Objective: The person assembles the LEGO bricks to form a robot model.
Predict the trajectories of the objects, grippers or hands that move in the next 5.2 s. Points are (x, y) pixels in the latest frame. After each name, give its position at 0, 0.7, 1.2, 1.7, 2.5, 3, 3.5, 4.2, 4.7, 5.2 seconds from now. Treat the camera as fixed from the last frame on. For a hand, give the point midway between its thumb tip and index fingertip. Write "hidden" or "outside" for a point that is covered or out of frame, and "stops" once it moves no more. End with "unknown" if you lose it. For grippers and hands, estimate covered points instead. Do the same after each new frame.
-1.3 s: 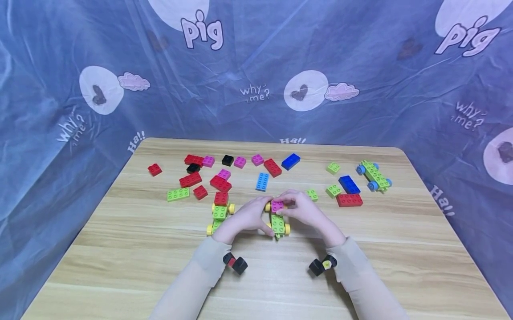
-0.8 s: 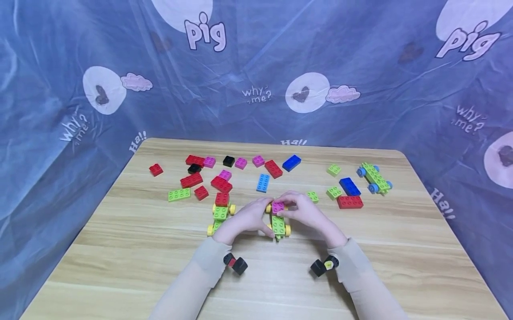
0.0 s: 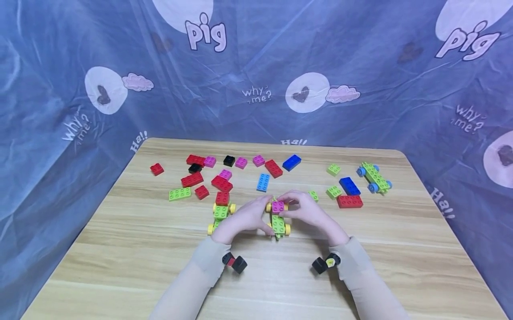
long lime green plate: (180, 193) (180, 193) (180, 193) (180, 193) (180, 192) (181, 192) (182, 198) (181, 202) stops
left hand: (280, 214) (271, 188) (222, 167) (197, 174) (186, 193) (184, 195) (186, 200) (188, 202) (183, 207) (184, 207)

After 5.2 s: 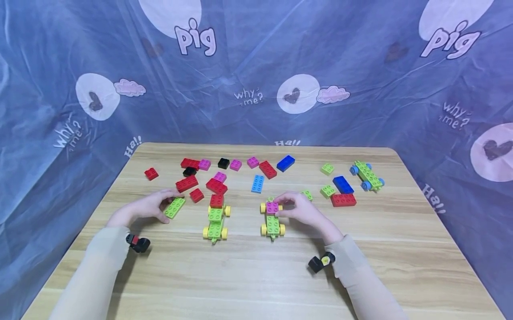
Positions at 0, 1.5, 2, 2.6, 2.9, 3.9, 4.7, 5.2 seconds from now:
long lime green plate: (174, 207) (174, 187) (214, 186) (253, 197) (264, 200) (272, 206) stops
left hand: (179, 211) (178, 189) (219, 187) (259, 197) (270, 201) (278, 207) stops

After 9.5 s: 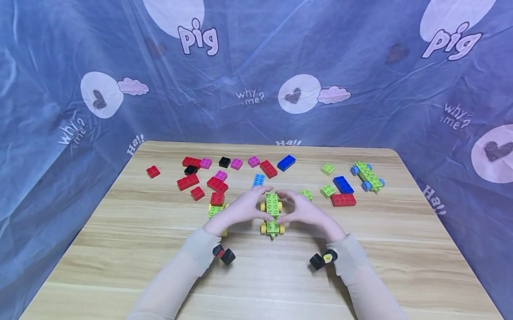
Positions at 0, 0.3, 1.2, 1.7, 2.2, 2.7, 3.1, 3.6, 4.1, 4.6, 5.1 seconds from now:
small red square brick: (197, 194) (197, 194) (197, 194) (197, 194) (197, 193) (201, 185) (210, 172) (249, 186) (271, 193) stops
left hand: (279, 203) (267, 192) (205, 187) (201, 194) (201, 194) (204, 186) (215, 173) (254, 186) (277, 195) stops

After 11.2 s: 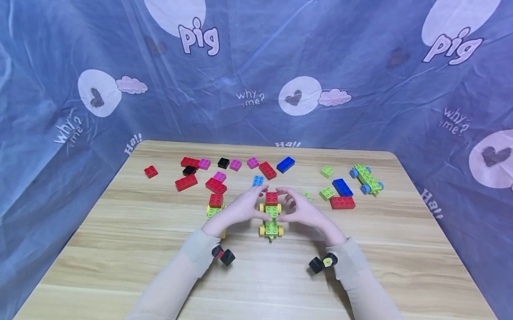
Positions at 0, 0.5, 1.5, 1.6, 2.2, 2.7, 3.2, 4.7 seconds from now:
green toy car base with yellow wheels: (271, 224) (272, 223) (288, 219) stops
long lime green plate: (272, 210) (272, 210) (288, 206) stops
small red square brick: (272, 198) (272, 198) (289, 194) stops
light blue plate: (258, 181) (258, 181) (258, 181) (258, 181) (258, 181) (258, 181) (258, 181) (266, 192)
left hand: (276, 202) (275, 206) (293, 203) (293, 202) (293, 200) (280, 187) (270, 183) (267, 189)
right hand: (281, 204) (279, 206) (297, 203) stops

